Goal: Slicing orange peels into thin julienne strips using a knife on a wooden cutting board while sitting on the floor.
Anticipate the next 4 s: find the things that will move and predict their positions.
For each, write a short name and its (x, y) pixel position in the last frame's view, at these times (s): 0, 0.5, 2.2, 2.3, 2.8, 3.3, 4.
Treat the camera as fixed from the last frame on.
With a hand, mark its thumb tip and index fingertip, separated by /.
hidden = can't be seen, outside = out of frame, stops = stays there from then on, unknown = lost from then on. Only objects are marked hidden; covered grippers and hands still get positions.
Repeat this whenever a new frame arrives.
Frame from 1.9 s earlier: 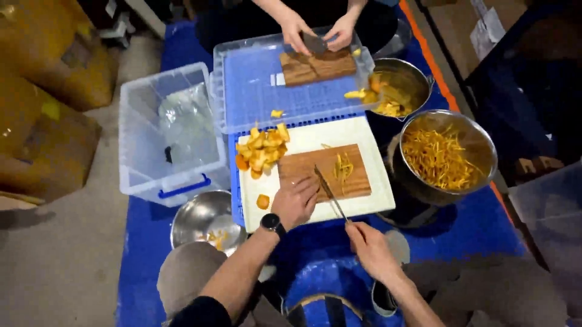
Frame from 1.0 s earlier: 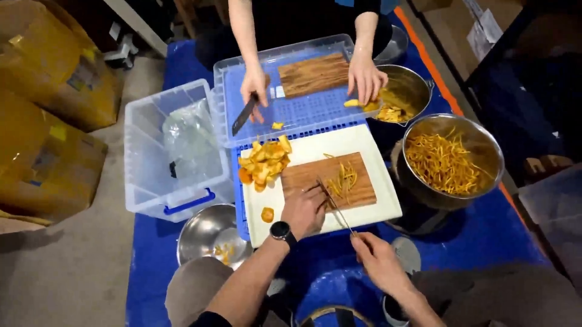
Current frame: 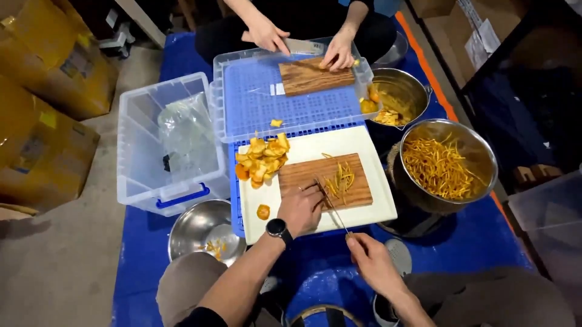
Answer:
kitchen knife with wooden handle: (343, 225) (338, 210) (340, 208) (342, 206) (358, 211) (363, 221) (360, 225)
nearly empty steel mixing bowl: (207, 235) (207, 235) (209, 241) (211, 244) (177, 263) (123, 216) (141, 227)
left hand: (320, 203)/(323, 196) (309, 208)/(305, 204) (233, 257)/(240, 259) (235, 260)/(241, 260) (214, 253)/(218, 254) (187, 249)/(177, 254) (184, 253)/(183, 259)
right hand: (350, 241)/(345, 244) (344, 232)/(354, 224) (347, 220)/(344, 228) (355, 223)/(348, 227) (367, 234)/(359, 230) (372, 239)/(366, 231) (367, 243)/(363, 237)

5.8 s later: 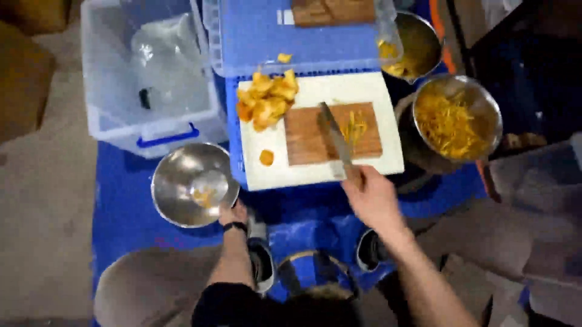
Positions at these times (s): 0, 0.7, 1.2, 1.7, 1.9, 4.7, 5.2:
nearly empty steel mixing bowl: (195, 185) (231, 182) stops
left hand: (236, 198)/(229, 194) (293, 140)/(259, 110) (488, 256)/(484, 211) outside outside outside unknown
right hand: (345, 182)/(355, 171) (396, 167)/(407, 151) (490, 308)/(499, 302) unknown

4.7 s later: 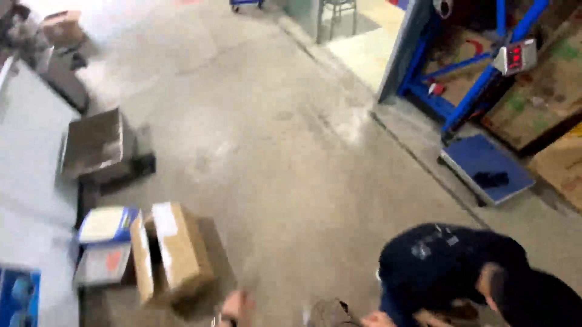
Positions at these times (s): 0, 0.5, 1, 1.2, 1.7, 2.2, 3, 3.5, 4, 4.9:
sliding glass door with yellow lettering: (359, 32) (359, 32) (359, 32) (359, 32) (359, 32) (285, 91) (213, 83) (215, 81) (237, 71) (344, 86)
right hand: (354, 320)/(359, 323) (304, 224)/(305, 228) (297, 171)/(300, 174) (312, 149)/(312, 152) (306, 132)/(322, 142) (295, 129)/(313, 133) (239, 116)/(250, 107) (230, 108)/(240, 101) (251, 114)/(263, 110) (313, 146)/(323, 148)

